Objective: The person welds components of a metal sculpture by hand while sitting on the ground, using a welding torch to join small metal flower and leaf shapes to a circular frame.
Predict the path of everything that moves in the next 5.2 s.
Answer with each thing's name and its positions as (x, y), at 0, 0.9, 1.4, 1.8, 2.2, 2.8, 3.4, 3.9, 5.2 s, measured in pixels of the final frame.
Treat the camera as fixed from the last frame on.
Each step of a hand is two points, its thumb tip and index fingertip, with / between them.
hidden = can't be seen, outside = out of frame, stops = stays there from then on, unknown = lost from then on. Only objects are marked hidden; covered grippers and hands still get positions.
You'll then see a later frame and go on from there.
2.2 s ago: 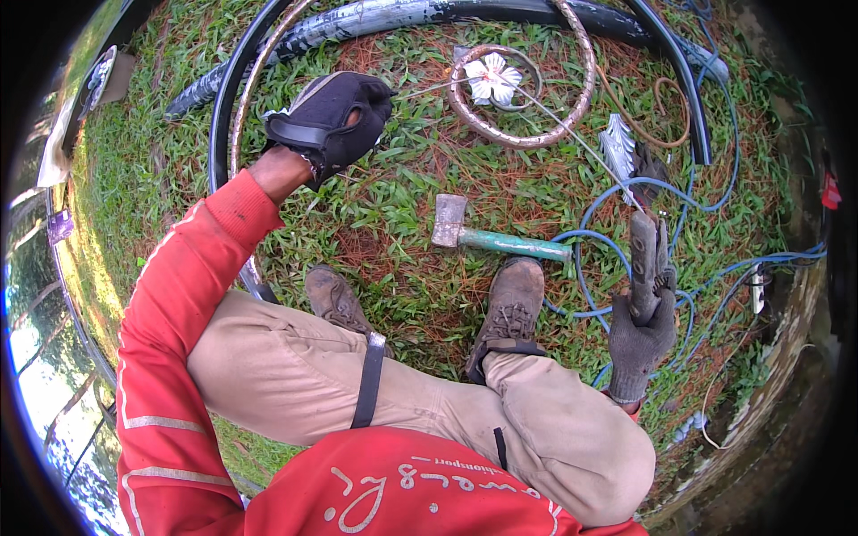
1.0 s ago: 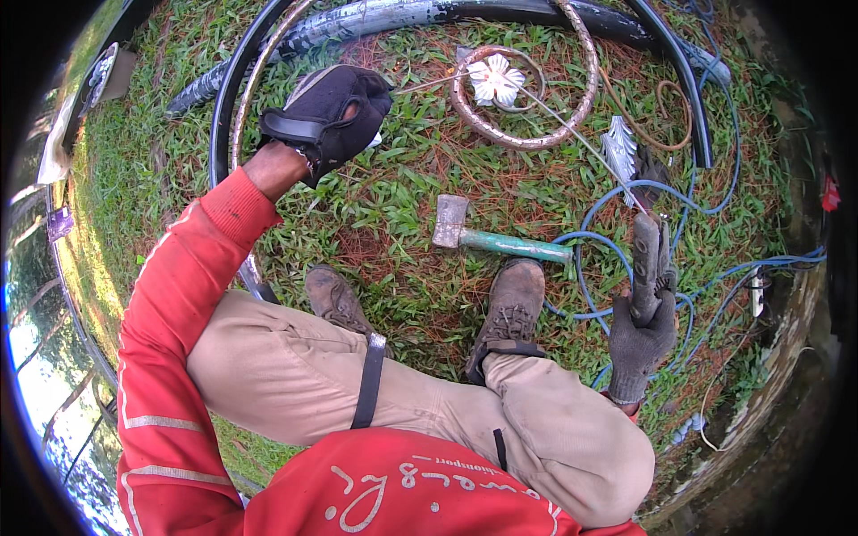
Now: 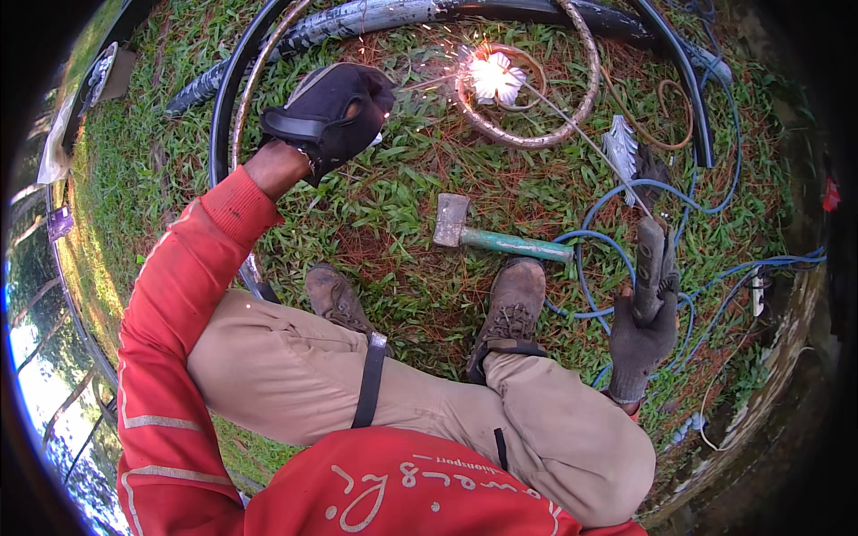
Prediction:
thin metal filler rod: (432, 82) (437, 81) (439, 81) (419, 82) (428, 64) (427, 74) stops
left hand: (385, 97)/(379, 100) (387, 96)/(390, 87) (381, 94)/(387, 84) (380, 90)/(384, 82) (378, 77)/(377, 68) (375, 85)/(379, 73) (382, 86)/(374, 84) stops

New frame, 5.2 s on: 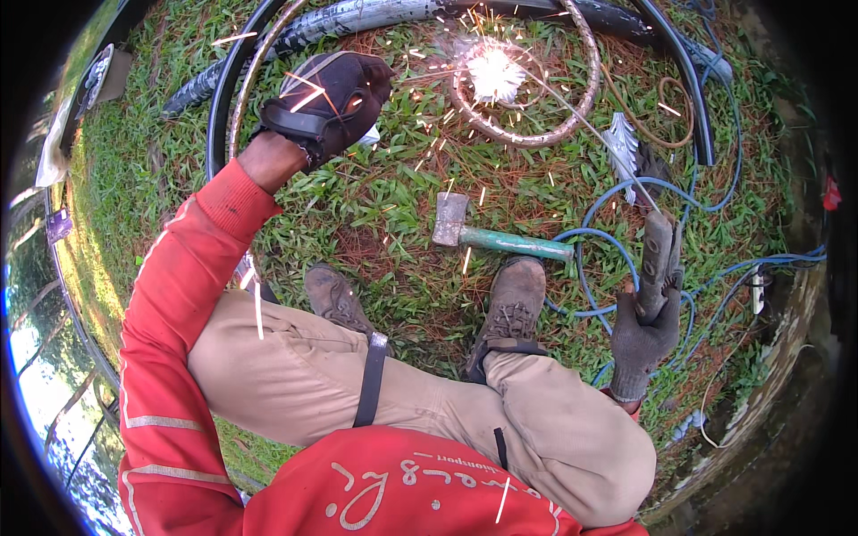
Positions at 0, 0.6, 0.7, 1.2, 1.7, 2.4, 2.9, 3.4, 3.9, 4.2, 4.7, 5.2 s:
welding electrode holder: (657, 261) (643, 256) (643, 254) (657, 258) (642, 250) (651, 258) (644, 252) (642, 253) (675, 259) (690, 255) (698, 241) (685, 261)
thin metal filler rod: (430, 75) (434, 77) (432, 76) (437, 77) (436, 78) (438, 77) (440, 77) (444, 80) (421, 56) (426, 58) (420, 53) (411, 46)
left hand: (382, 86)/(382, 82) (382, 88)/(383, 81) (381, 89)/(383, 80) (385, 89)/(389, 76) (386, 88)/(390, 79) (387, 89)/(390, 80) (387, 89)/(392, 79) (378, 88)/(381, 80) (370, 70)/(369, 62) (366, 75)/(367, 65) (361, 75)/(360, 64) (358, 71)/(355, 58)
right hand: (627, 285)/(652, 279) (624, 287)/(644, 278) (624, 284)/(642, 279) (629, 282)/(649, 278) (625, 281)/(640, 280) (626, 281)/(649, 271) (624, 281)/(641, 280) (623, 285)/(642, 274) (638, 280)/(654, 283) (643, 276)/(656, 284) (646, 258)/(657, 262) (644, 266)/(654, 262)

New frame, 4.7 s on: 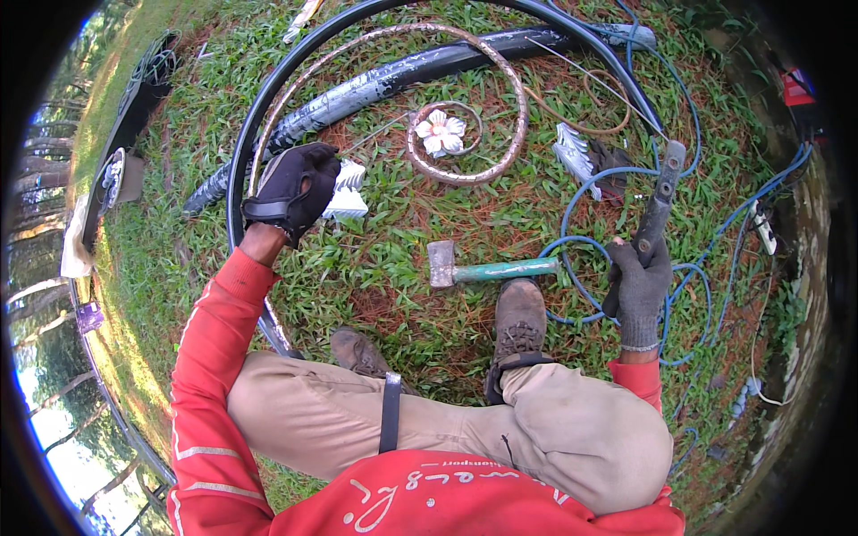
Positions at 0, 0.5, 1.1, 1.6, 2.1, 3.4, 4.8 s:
welding electrode holder: (660, 202) (659, 228) (690, 237) (809, 242) hidden (701, 167) (731, 249)
thin metal filler rod: (374, 133) (364, 130) (363, 127) (344, 130) (361, 165) (394, 160) (381, 177)
left hand: (334, 161)/(332, 152) (330, 159)/(327, 149) (328, 159)/(322, 150) (312, 165)/(307, 155) (321, 193)/(315, 193) (366, 180)/(364, 183) (359, 219)/(362, 221)
right hand: (616, 239)/(629, 239) (620, 249)/(631, 242) (664, 235)/(667, 233) (800, 221)/(798, 222) unknown

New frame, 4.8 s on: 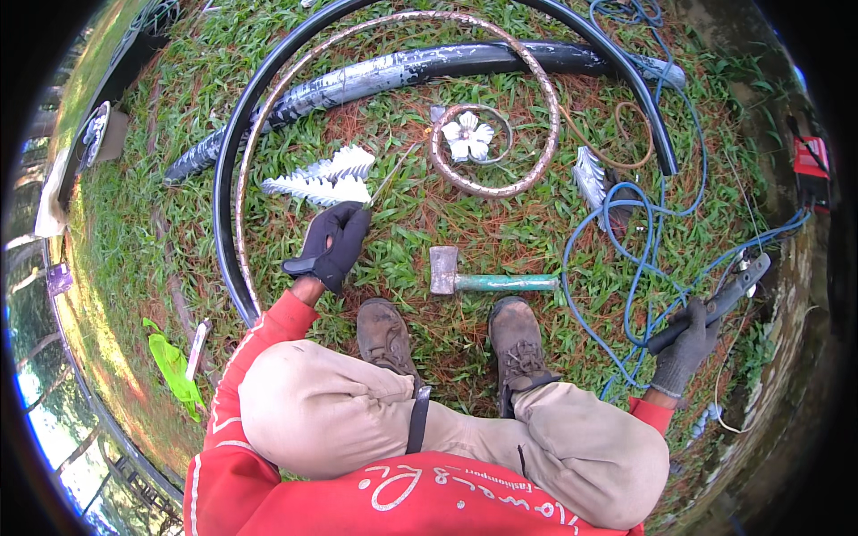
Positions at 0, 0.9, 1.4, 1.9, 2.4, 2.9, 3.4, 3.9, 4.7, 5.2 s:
welding electrode holder: (721, 300) (708, 283) (745, 237) (641, 172) (626, 162) (633, 166) (627, 169) (627, 170) (631, 171) (660, 154)
thin metal filler rod: (394, 170) (427, 160) (422, 162) (419, 161) (405, 157) (411, 154) (409, 153) (410, 153) (406, 160) (412, 154)
left hand: (365, 212)/(366, 214) (402, 185)/(397, 189) (395, 191)/(395, 190) (400, 193)/(394, 192) (384, 189)/(380, 178) (387, 189)/(380, 176) (380, 184)/(378, 174) (381, 185)/(378, 175) stops
right hand: (698, 297)/(702, 300) (682, 288)/(689, 288) (708, 282)/(728, 260) (650, 263)/(687, 189) (643, 251)/(679, 168) (651, 251)/(689, 169) (649, 253)/(681, 176) (651, 253)/(681, 174) (652, 256)/(684, 182) (660, 251)/(705, 173)

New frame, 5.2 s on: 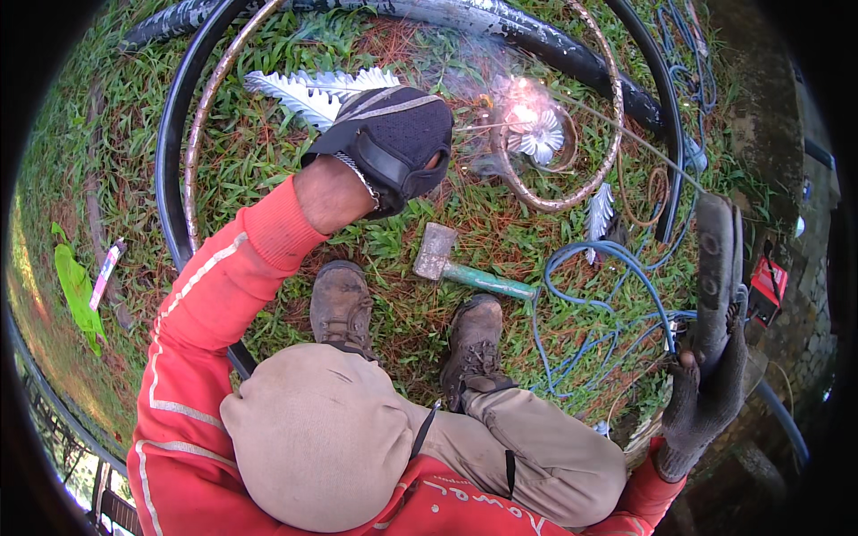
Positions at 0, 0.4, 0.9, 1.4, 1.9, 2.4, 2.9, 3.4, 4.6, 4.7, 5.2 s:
welding electrode holder: (716, 275) (697, 272) (699, 271) (702, 274) (711, 277) (710, 276) (714, 275) (724, 279) (685, 260) (681, 199) (545, 5)
thin metal filler rod: (483, 126) (482, 126) (481, 126) (480, 126) (474, 132) (472, 134) (464, 135) (474, 119) (454, 112) (454, 57) (442, 24)
left hand: (427, 151)/(431, 129) (423, 146)/(431, 128) (425, 143)/(432, 129) (426, 152)/(435, 129) (424, 164)/(423, 149) (431, 155)/(427, 142) (424, 154)/(419, 151) (424, 140)/(421, 136) (411, 143)/(406, 131) (410, 98)/(404, 94) (410, 51)/(403, 55)
right hand: (685, 345)/(735, 306) (678, 344)/(725, 298) (679, 344)/(727, 296) (680, 345)/(725, 300) (682, 348)/(728, 311) (681, 346)/(727, 310) (684, 344)/(729, 310) (688, 351)/(729, 319) (676, 324)/(718, 291) (675, 281)/(709, 243) (592, 70)/(576, 21)

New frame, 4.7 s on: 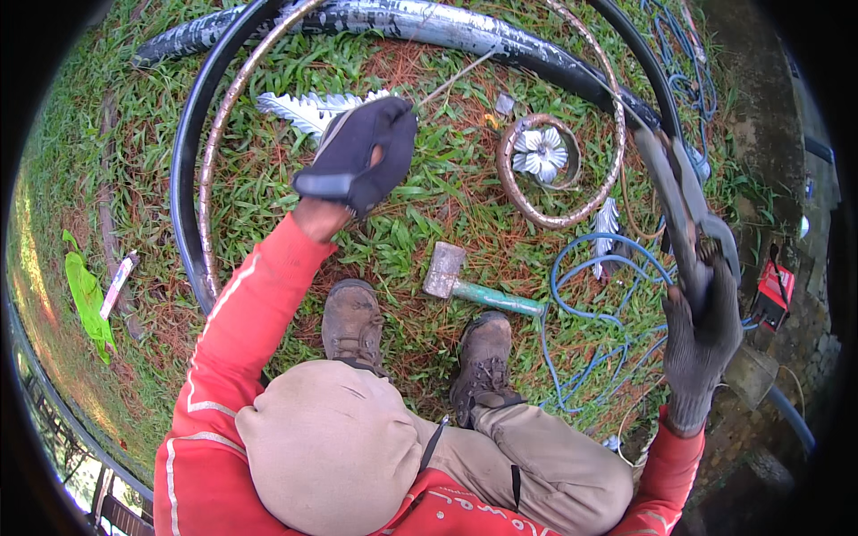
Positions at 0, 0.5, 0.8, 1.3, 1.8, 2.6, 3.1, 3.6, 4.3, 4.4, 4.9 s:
welding electrode holder: (681, 208) (541, 22) (520, 36) (523, 38) (525, 40) (534, 38) (562, 32) (730, 220) (735, 325) (731, 317) (707, 310)
thin metal filler rod: (456, 78) (443, 44) (435, 49) (435, 50) (436, 47) (440, 48) (441, 18) (456, 98) (465, 128) (462, 132) (476, 144)
left hand: (414, 120)/(408, 115) (413, 72)/(406, 76) (409, 78)/(406, 87) (412, 80)/(406, 89) (414, 78)/(403, 90) (412, 79)/(401, 88) (408, 60)/(403, 59) (406, 121)/(398, 125) (430, 144)/(416, 152) (426, 142)/(412, 148) (433, 164)/(423, 168)
right hand: (678, 289)/(711, 250) (590, 84)/(572, 37) (574, 82)/(545, 45) (571, 86)/(545, 52) (576, 81)/(551, 48) (577, 86)/(554, 55) (602, 90)/(587, 55) (709, 307)/(742, 264) (695, 392)/(724, 356) (692, 391)/(724, 353) (680, 380)/(710, 340)

